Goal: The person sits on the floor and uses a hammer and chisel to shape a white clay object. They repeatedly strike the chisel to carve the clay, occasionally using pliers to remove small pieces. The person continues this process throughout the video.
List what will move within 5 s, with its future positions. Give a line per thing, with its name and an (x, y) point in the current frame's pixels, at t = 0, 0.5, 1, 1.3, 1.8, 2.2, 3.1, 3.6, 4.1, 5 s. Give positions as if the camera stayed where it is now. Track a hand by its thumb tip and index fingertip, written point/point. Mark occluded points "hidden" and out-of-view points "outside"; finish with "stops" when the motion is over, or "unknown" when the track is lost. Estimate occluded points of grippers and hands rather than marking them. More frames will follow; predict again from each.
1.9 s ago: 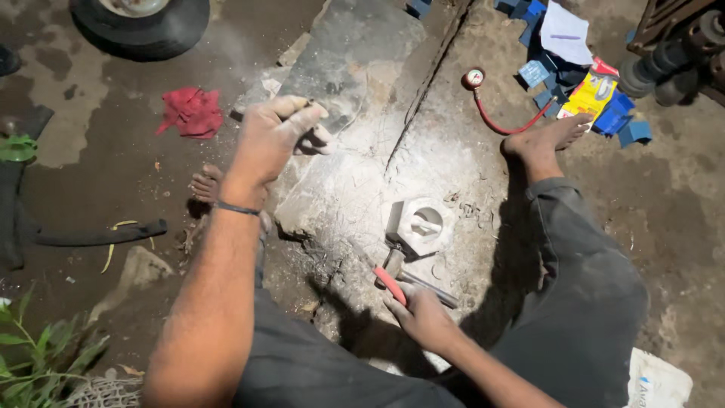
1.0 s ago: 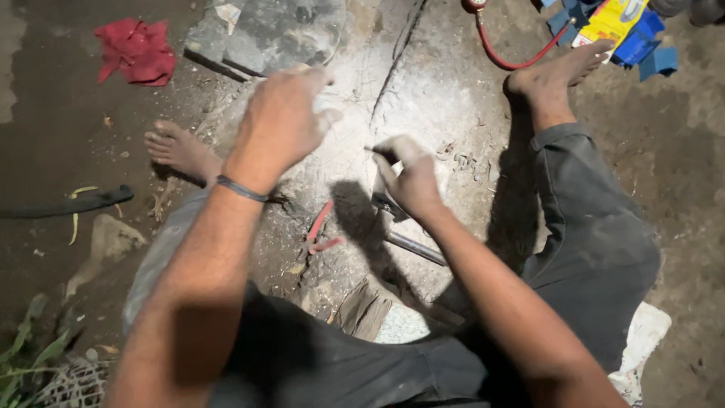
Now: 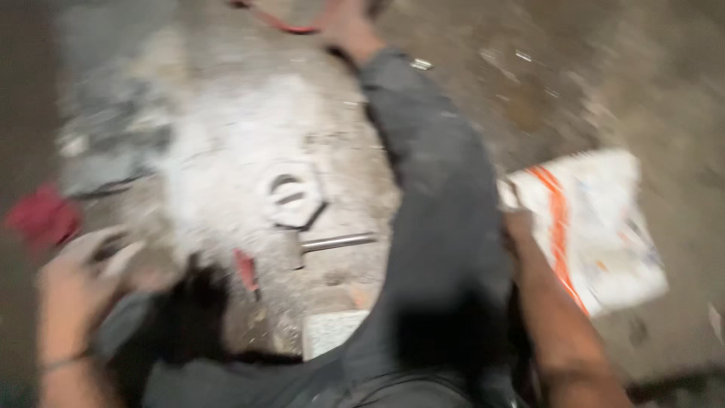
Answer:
metal hammer: (317, 245) (317, 245) (317, 245) (317, 245) (317, 245) (317, 245) (317, 245) (317, 245) (304, 227) (285, 212)
white bag with orange stripe: (589, 232) (589, 232) (589, 226) (584, 223) (546, 224) stops
small metal stem: hidden hidden hidden hidden hidden hidden (262, 125) (184, 172) (91, 169) (198, 191)
left hand: (145, 241)/(126, 225) (155, 220)/(139, 202) (151, 255)/(137, 240) (159, 257)/(145, 245) (154, 241)/(141, 228) (162, 227)/(150, 208) (176, 202)/(169, 190) (167, 167)/(174, 166) (92, 176)/(92, 166) (190, 195)/(194, 191)
right hand: (496, 203)/(503, 206) (503, 163)/(514, 151) (502, 239)/(515, 216) (556, 214)/(561, 188) (536, 174)/(538, 172) (309, 109)/(306, 95) (249, 131)/(256, 131) (219, 189)/(223, 185) (322, 234)/(327, 230) (267, 226)/(282, 225)

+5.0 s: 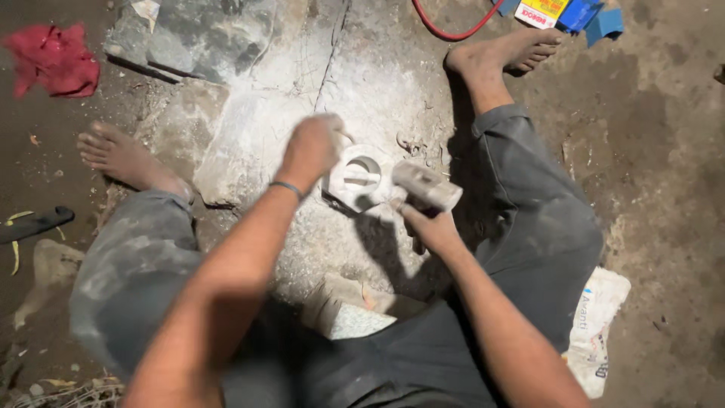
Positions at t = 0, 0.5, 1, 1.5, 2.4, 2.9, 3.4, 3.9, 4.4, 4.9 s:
metal hammer: (424, 201) (427, 181) (447, 188) (441, 188) (420, 181) (413, 177) (409, 171) (403, 165) (426, 161) (423, 167)
small metal stem: (344, 136) hidden hidden hidden hidden hidden (381, 165) (377, 163) (372, 161) hidden
left hand: (336, 135)/(341, 134) (366, 159)/(365, 163) (368, 158)/(367, 161) (372, 160)/(370, 162) (363, 148)/(371, 141) (371, 168)/(374, 167) (373, 166)/(369, 164) (367, 169)/(362, 168) (362, 168)/(363, 169) (370, 170)/(365, 170)
right hand: (395, 201)/(403, 206) (400, 188)/(411, 170) (406, 198)/(409, 174) (405, 192)/(411, 200) (399, 190)/(407, 189) (397, 187)/(397, 200) (392, 185)/(401, 206) (388, 183)/(398, 189) (397, 169)/(405, 158) (400, 180)/(408, 179)

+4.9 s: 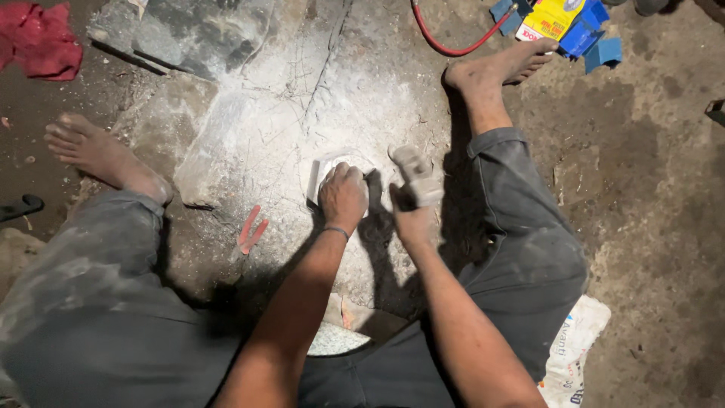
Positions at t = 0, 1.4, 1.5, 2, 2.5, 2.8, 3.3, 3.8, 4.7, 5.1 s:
metal hammer: (415, 184) (405, 193) (414, 196) (416, 201) (418, 189) (413, 180) (412, 186) (409, 184) (401, 187) (425, 183)
left hand: (361, 181)/(357, 181) (369, 193)/(371, 190) (373, 188)/(378, 182) (379, 186)/(374, 187) (378, 184)/(371, 185) (373, 185)/(367, 187) (368, 185)/(365, 184) (366, 186)/(367, 185) (375, 185)/(369, 186) (378, 186)/(370, 184)
right hand: (391, 194)/(399, 193) (372, 196)/(380, 197) (377, 194)/(380, 197) (386, 181)/(384, 187) (394, 194)/(395, 205) (394, 193)/(397, 197) (396, 195)/(406, 204) (401, 203)/(406, 192) (389, 204)/(397, 208) (406, 198)/(414, 196)

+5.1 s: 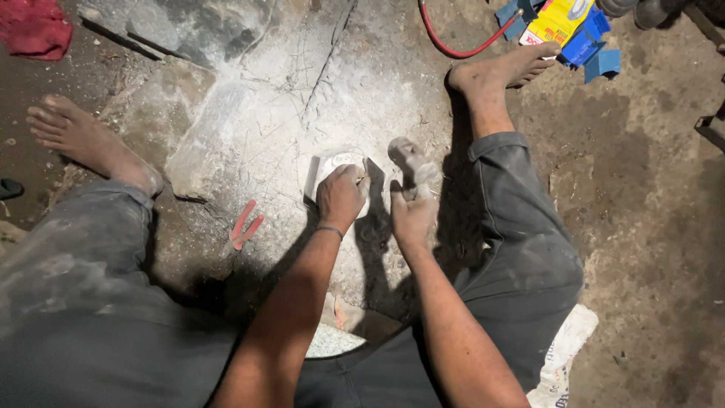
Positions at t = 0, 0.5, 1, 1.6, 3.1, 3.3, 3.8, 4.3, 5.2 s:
metal hammer: (413, 175) (408, 176) (402, 185) (370, 247) stops
small metal stem: (364, 168) (364, 168) (368, 169) (370, 190) hidden hidden hidden hidden hidden
left hand: (367, 180)/(359, 177) (368, 179)/(358, 177) (366, 174)/(358, 176) (369, 190)/(368, 194) (282, 147)/(272, 134) (283, 145)/(277, 130) (285, 150)/(280, 135) (287, 158)/(283, 140) (289, 161)/(284, 142)
right hand: (395, 192)/(403, 191) (385, 190)/(395, 191) (385, 194)/(387, 207) (379, 177)/(378, 174) (348, 184)/(357, 180) stops

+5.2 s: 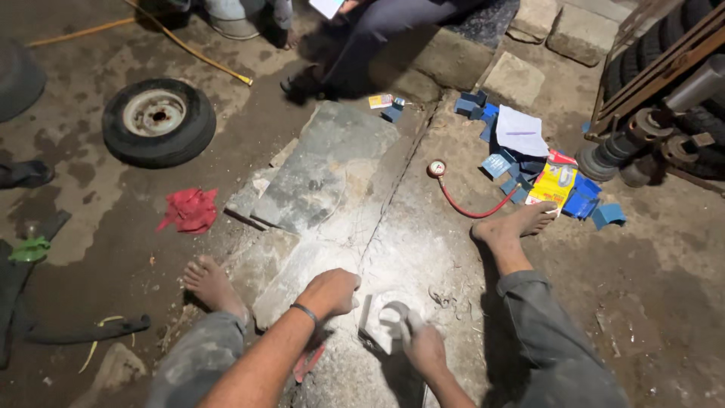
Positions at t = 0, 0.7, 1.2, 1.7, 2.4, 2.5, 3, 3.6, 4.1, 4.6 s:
metal hammer: (425, 394) (425, 394) (425, 394) (425, 394) (425, 394) (425, 394) (433, 359) (440, 295) (415, 297) (419, 308)
small metal stem: hidden hidden (387, 307) (380, 306) (372, 305) (371, 304) (386, 308) (402, 330) hidden hidden
left hand: (356, 301)/(352, 288) (351, 302)/(355, 297) (385, 319)/(384, 307) (386, 317)/(382, 313) (367, 310)/(366, 308) (368, 310)/(364, 309) (381, 313)/(378, 315) (399, 334)/(395, 334) stops
right hand: (402, 326)/(408, 323) (398, 326)/(405, 326) (388, 317)/(390, 305) (431, 313)/(429, 325) (447, 349)/(461, 361) (446, 353)/(459, 366) (425, 374)/(430, 378) (437, 340)/(445, 361) (418, 339)/(423, 332) (420, 343)/(424, 342)

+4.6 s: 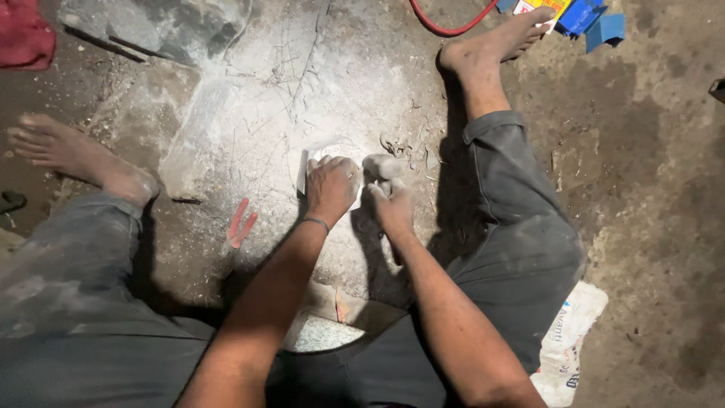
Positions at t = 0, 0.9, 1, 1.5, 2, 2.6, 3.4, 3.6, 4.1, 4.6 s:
metal hammer: (385, 180) (386, 181) (403, 169) (411, 167) (407, 167) (380, 181) (382, 179) (405, 165) (395, 168) (409, 177)
right hand: (376, 184)/(380, 180) (377, 185)/(383, 186) (385, 179)/(392, 182) (391, 175)/(397, 160) (385, 178)/(387, 171) (369, 187)/(373, 193) (374, 187)/(381, 190) (385, 174)/(388, 163) (380, 177)/(385, 179) (395, 182)/(399, 188)

